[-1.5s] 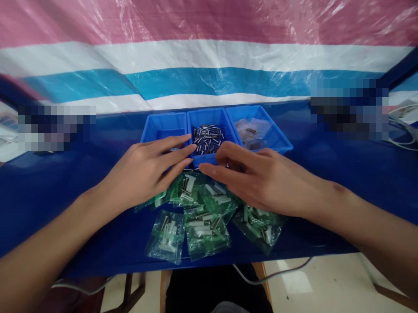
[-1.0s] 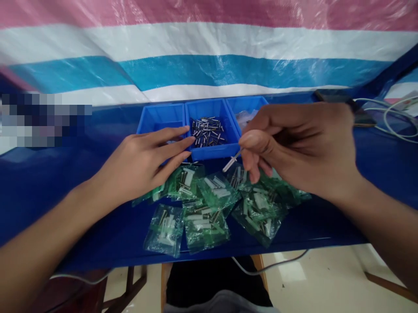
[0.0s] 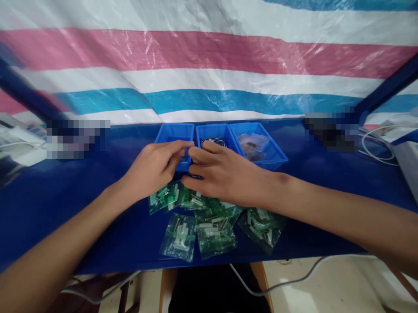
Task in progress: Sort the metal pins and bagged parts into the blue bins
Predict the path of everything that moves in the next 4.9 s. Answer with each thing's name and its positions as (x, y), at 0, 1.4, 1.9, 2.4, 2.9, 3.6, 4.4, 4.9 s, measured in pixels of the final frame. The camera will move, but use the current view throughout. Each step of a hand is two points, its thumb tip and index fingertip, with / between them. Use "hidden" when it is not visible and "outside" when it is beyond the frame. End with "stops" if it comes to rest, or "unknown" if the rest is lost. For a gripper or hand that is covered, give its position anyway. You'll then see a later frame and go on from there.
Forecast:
metal pin: hidden (237, 175) (233, 143) hidden hidden hidden hidden hidden
metal pin: hidden hidden (223, 175) hidden hidden (231, 165) hidden hidden
green bag of screws and anchors: (225, 202) (225, 202) (225, 202) (225, 202) (225, 202) (225, 202) (225, 202) (228, 184)
left hand: (183, 151)/(194, 147) (209, 168)/(209, 158) (205, 168)/(209, 157) (204, 168)/(210, 158) (204, 168)/(209, 156) (204, 170)/(207, 157) (205, 169)/(211, 159) (204, 165)/(211, 152)
right hand: (197, 173)/(194, 181) (246, 165)/(248, 170) (246, 148)/(243, 140) (231, 180)/(218, 180) (228, 181)/(214, 181) (234, 162)/(248, 173) (239, 164)/(228, 163) (234, 187)/(214, 185)

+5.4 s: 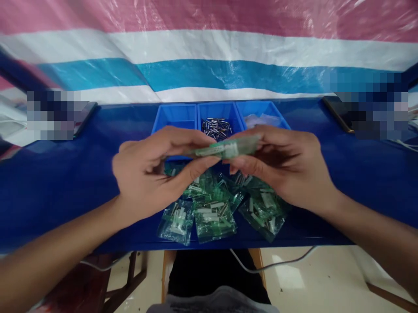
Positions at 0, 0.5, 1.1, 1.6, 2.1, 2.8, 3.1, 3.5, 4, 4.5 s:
green bag of screws and anchors: (225, 148) (210, 139) (182, 136) (182, 136) (182, 136) (182, 136) (182, 136) (182, 136) hidden hidden
green bag of screws and anchors: (214, 219) (214, 219) (214, 219) (227, 186) (223, 139) (222, 158) (215, 141) (232, 149) (183, 128) (183, 128)
left hand: (210, 150)/(208, 143) (192, 142)/(206, 138) (187, 134)/(191, 120) (192, 138)/(199, 112) unknown
right hand: (226, 169)/(227, 146) (222, 112)/(229, 156) (220, 251)/(199, 209) (227, 186)/(222, 193) (236, 161)/(232, 135) (235, 153)/(218, 132) (227, 160)/(223, 125) (234, 155)/(245, 171) (213, 237)/(195, 212) (217, 208)/(207, 213)

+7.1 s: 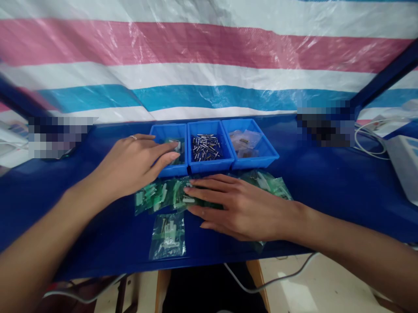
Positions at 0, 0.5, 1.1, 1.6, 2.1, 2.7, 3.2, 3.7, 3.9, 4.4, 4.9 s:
green bag of screws and anchors: (185, 193) (209, 175) (200, 154) (225, 157) (175, 136) (170, 149) (170, 149) (170, 149) hidden hidden hidden
green bag of screws and anchors: (213, 210) (213, 210) (213, 210) (213, 210) (213, 210) (210, 195) (218, 173) (213, 192) (205, 170) (211, 177) (215, 164)
left hand: (174, 153)/(176, 145) (193, 181)/(214, 171) (184, 157)/(191, 165) (189, 167)/(206, 138) (156, 145)/(175, 135) (172, 149)/(178, 141) (195, 175)/(213, 172) (199, 175)/(209, 172) (195, 169)/(198, 153) (191, 169)/(197, 170) (185, 158)/(200, 154)
right hand: (199, 224)/(189, 209) (214, 184)/(213, 186) (230, 166)/(226, 129) (220, 171)/(227, 182) (209, 180)/(194, 179) (218, 203)/(195, 199) (229, 162)/(213, 159) (220, 166)/(219, 161) (214, 188)/(209, 168) (223, 167)/(212, 169) (233, 163)/(216, 164)

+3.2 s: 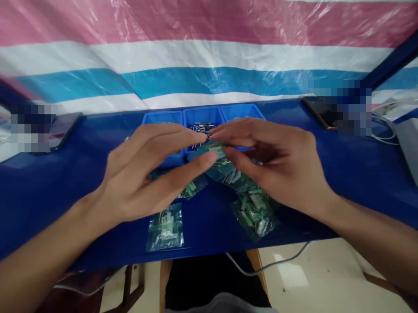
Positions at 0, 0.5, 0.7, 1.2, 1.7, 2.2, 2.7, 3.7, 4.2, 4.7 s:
green bag of screws and anchors: (216, 161) (210, 181) (200, 157) (207, 164) (212, 150) (167, 127) (176, 125) (165, 135) (167, 127) (167, 127)
green bag of screws and anchors: (255, 215) (255, 215) (255, 215) (255, 215) (255, 215) (255, 215) (245, 212) (249, 167) (238, 169) (204, 155)
left hand: (190, 164)/(209, 160) (193, 164)/(205, 160) (190, 157)/(192, 139) (184, 157)/(191, 158) (177, 144)/(194, 139) (159, 126)/(160, 126) (170, 138)/(183, 133) (163, 132)/(172, 135) (198, 169)/(220, 167) unknown
right hand: (228, 149)/(209, 145) (217, 153)/(216, 148) (211, 178)/(203, 153) (221, 153)/(208, 156) (232, 149)/(212, 150) (228, 208)/(210, 180) (236, 217)/(213, 203) (217, 186)/(222, 183) (226, 145)/(231, 140) (226, 154)/(218, 141)

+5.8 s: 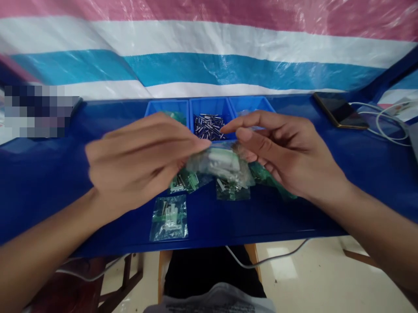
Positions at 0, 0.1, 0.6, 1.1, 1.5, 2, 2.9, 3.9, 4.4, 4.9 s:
green bag of screws and anchors: (221, 163) (211, 125) (242, 133) (163, 121) (170, 124) (170, 124) hidden hidden hidden hidden
green bag of screws and anchors: (233, 187) (233, 187) (233, 187) (233, 187) (233, 184) (228, 162) (226, 134) (220, 160) (165, 126) (165, 126)
green bag of screws and anchors: (197, 172) (197, 172) (197, 172) (197, 172) (197, 172) (197, 172) hidden hidden (197, 175) (211, 173)
left hand: (202, 145)/(209, 150) (196, 135)/(196, 142) unknown
right hand: (233, 132)/(224, 134) (240, 132)/(223, 108) (241, 134)/(235, 114) (216, 190)/(199, 166) (232, 193)/(193, 177) (233, 171)/(213, 174) (239, 151)/(231, 115) (238, 142)/(218, 114) (208, 190)/(190, 185) (226, 161)/(211, 171)

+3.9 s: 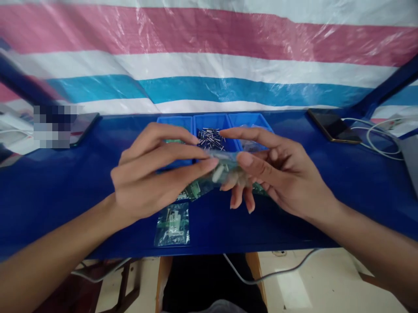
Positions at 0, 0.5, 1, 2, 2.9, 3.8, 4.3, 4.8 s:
green bag of screws and anchors: (221, 172) (174, 141) (174, 141) (174, 141) hidden hidden hidden hidden
green bag of screws and anchors: hidden (201, 185) (213, 183) (222, 163) (175, 141) (175, 141) (175, 141) hidden
green bag of screws and anchors: (172, 224) (172, 224) (172, 224) (172, 224) (171, 224) (228, 175) (220, 152) (223, 168)
left hand: (210, 161)/(219, 167) (171, 133)/(174, 129) (175, 147)/(200, 127) (211, 160)/(211, 183) (168, 133)/(178, 127) unknown
right hand: (234, 159)/(219, 136) (211, 198)/(195, 194) (226, 173)/(213, 181) (234, 159)/(222, 163) (194, 263)/(171, 232) (230, 153)/(221, 150) (232, 166)/(222, 150) (231, 162)/(224, 131)

